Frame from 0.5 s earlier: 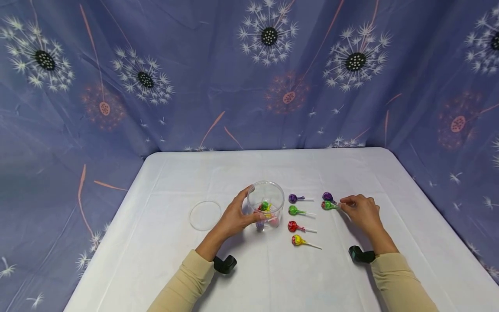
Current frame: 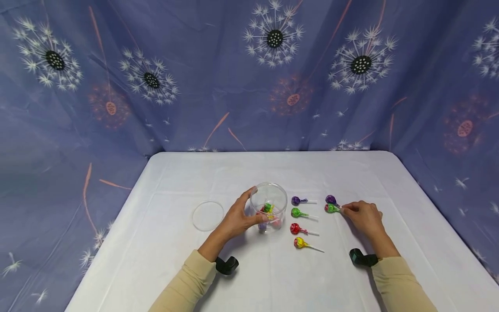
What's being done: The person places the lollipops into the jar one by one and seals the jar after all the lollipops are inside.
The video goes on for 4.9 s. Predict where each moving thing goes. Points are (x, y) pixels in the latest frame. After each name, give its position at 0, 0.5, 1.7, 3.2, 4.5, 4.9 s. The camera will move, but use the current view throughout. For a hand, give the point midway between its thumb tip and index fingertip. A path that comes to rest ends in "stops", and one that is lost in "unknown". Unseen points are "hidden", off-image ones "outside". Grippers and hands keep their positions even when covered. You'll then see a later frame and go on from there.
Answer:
purple lollipop: (332, 200) (332, 200) (315, 186) (273, 202) hidden hidden
right hand: (349, 209) (350, 210) (334, 184) (276, 193) (292, 187) (323, 184)

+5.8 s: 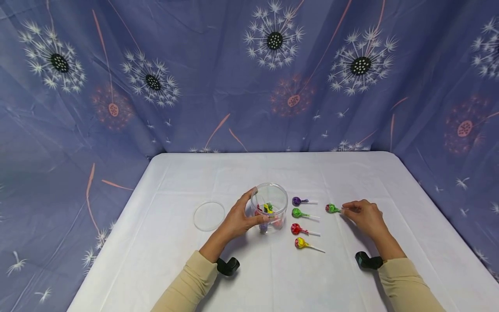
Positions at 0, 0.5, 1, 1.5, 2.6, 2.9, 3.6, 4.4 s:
green lollipop with red markings: (333, 209) (333, 209) (333, 209) (331, 208) (297, 190) (282, 193) (268, 203) (263, 208)
right hand: (349, 209) (349, 213) (349, 214) (348, 207) (310, 183) (292, 186) (268, 196) (289, 187)

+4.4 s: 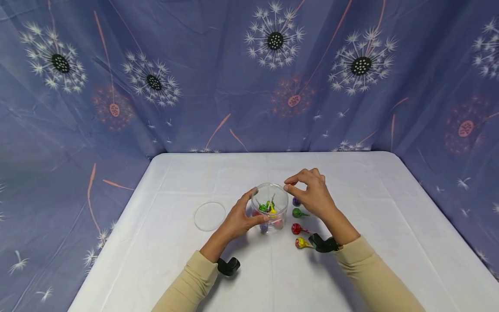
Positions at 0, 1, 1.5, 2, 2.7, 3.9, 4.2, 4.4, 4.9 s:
yellow lollipop: (303, 244) (303, 244) (303, 244) (304, 244) (305, 240) (281, 190) (276, 196) (273, 199) (271, 208)
right hand: (289, 187) (318, 235) (320, 248) (318, 250) (320, 239) (295, 187) (285, 189) (280, 193) (274, 201)

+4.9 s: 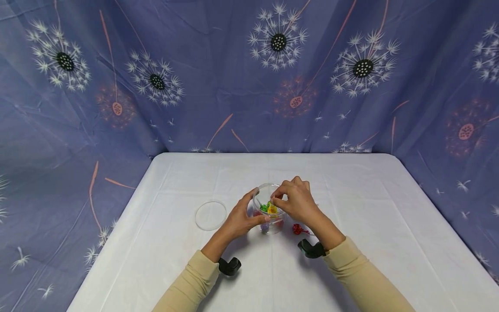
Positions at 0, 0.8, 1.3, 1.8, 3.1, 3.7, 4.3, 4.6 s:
red lollipop: (300, 230) (300, 230) (300, 230) (300, 230) (303, 229) (311, 202) (285, 191) (276, 196)
right hand: (276, 201) (299, 200) (312, 220) (317, 229) (320, 230) (327, 199) (300, 186) (286, 189)

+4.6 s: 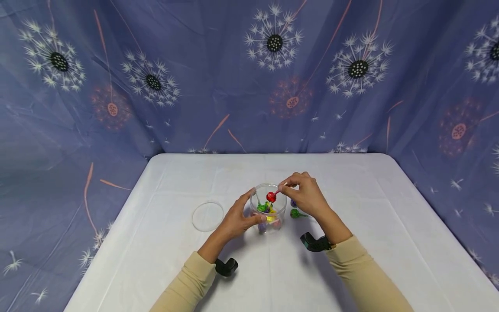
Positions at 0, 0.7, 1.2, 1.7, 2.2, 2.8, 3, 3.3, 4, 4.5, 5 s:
red lollipop: (273, 196) (264, 202) (261, 208) stops
green lollipop: (297, 213) (297, 213) (297, 213) (297, 213) (297, 213) (297, 213) (297, 213) (299, 213) (299, 214) (306, 214) (306, 198)
right hand: (283, 189) (268, 195) (269, 193) (295, 188) (312, 197) (317, 213) (317, 216) (318, 218) (317, 218) (324, 212) (322, 191)

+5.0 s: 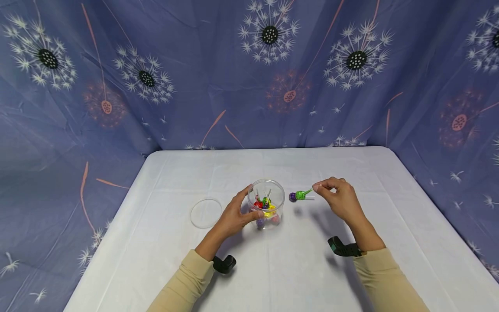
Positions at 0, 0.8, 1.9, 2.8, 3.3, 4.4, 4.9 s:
green lollipop: (303, 194) (275, 185) (266, 201) (270, 205) stops
right hand: (319, 187) (289, 177) (269, 190) (296, 181) (313, 187) (313, 198) (313, 199)

